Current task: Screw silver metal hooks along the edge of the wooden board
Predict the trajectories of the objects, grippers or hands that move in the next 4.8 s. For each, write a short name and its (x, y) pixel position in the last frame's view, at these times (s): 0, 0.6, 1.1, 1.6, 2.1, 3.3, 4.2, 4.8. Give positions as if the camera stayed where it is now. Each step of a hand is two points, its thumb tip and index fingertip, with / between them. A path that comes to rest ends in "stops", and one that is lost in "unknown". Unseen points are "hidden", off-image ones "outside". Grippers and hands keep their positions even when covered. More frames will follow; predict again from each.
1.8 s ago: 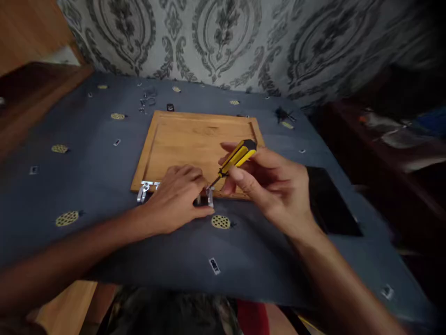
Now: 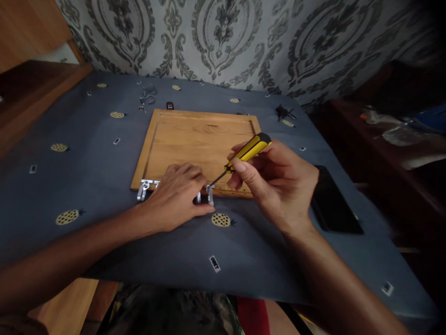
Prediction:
yellow and black screwdriver: (242, 157) (236, 161) (234, 164) (245, 157) (239, 159) (231, 161) (227, 160) (240, 153)
right hand: (227, 161)/(235, 164) (220, 171)/(230, 162) (211, 176)/(227, 173) (220, 166)/(243, 169) (215, 169)/(235, 170) (211, 179)/(222, 166) (211, 177)/(217, 168) (220, 161)/(237, 162)

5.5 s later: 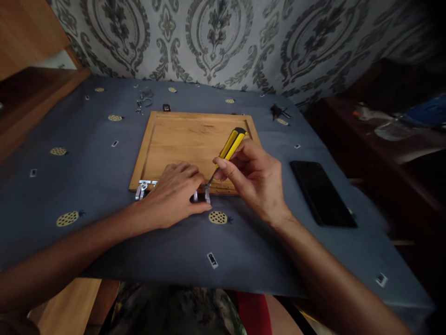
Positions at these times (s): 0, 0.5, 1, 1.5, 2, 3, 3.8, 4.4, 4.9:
right hand: (210, 162)/(224, 164) (211, 162)/(225, 165) (212, 163)/(225, 164) (211, 164)/(224, 164) (215, 160)/(230, 164) (211, 169)/(217, 159) (215, 166)/(215, 158) (223, 156)/(226, 159) (221, 159)/(225, 161)

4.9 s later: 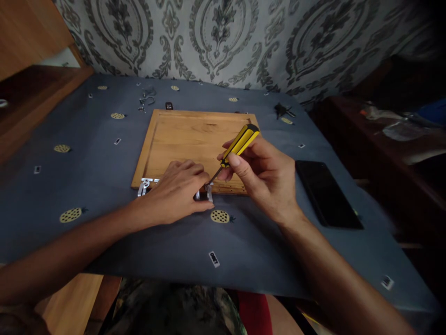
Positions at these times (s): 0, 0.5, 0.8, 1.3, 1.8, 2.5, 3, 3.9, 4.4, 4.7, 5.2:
yellow and black screwdriver: (236, 150) (234, 156) (229, 151) (227, 156) (218, 155) (219, 160) (239, 149) (231, 152) (227, 153) (220, 161) (222, 159)
right hand: (226, 156)/(229, 159) (218, 165)/(232, 168) (220, 164)/(218, 157) (211, 171)/(223, 166) (205, 174)/(206, 162) (205, 177)/(217, 168) (218, 163)/(233, 162) (213, 165)/(232, 162) (213, 171)/(218, 165) (204, 176)/(216, 171) (209, 172)/(218, 167)

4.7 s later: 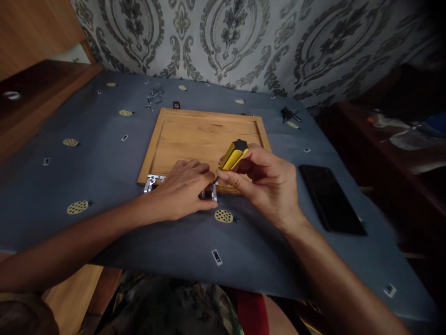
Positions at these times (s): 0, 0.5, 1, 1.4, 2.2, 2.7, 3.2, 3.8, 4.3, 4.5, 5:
yellow and black screwdriver: (230, 160) (233, 158) (257, 146) (248, 151) (237, 168) (239, 158) (257, 150) (243, 155) (239, 156) (238, 156) (246, 158)
right hand: (213, 174)/(224, 170) (219, 170)/(227, 166) (236, 153)/(257, 161) (229, 157)/(250, 162) (224, 183)/(228, 177) (218, 168)/(238, 172) (234, 160)/(256, 165) (223, 161)/(244, 165) (230, 164)/(226, 158) (227, 165)/(229, 162) (227, 164)/(243, 166)

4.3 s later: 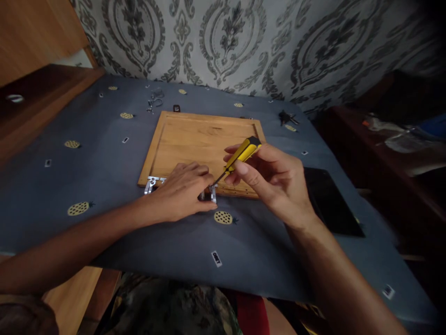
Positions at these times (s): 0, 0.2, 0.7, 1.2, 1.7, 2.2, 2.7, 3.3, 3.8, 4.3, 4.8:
yellow and black screwdriver: (238, 158) (236, 159) (244, 160) (248, 156) (243, 159) (240, 162) (248, 156) (242, 160) (239, 161) (271, 152) (249, 157)
right hand: (228, 166)/(225, 160) (226, 167)/(228, 164) (226, 166)/(241, 168) (232, 156)/(247, 166) (222, 169)/(240, 171) (222, 173)/(233, 172) (231, 161)/(243, 165) (225, 171)/(236, 168) (223, 171)/(237, 174) (245, 157)/(256, 162) (230, 159)/(247, 169)

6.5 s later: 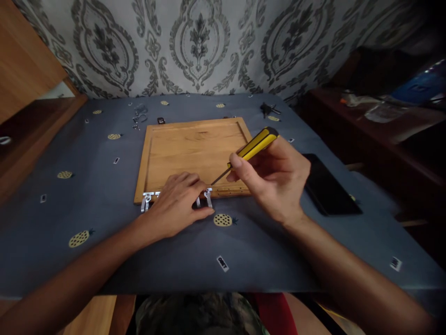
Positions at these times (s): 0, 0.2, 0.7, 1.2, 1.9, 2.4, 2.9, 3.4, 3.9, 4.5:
yellow and black screwdriver: (247, 153) (233, 158) (227, 161) (222, 162) (220, 161) (220, 160) (233, 158) (226, 161) stops
right hand: (219, 161)/(240, 164) (214, 164)/(233, 167) (207, 172)/(226, 170) (209, 178)/(219, 173) (206, 172)/(224, 174) (209, 173)/(216, 164) (216, 169)/(230, 169) (211, 171)/(228, 171) (211, 174)/(227, 175) (209, 170)/(226, 171)

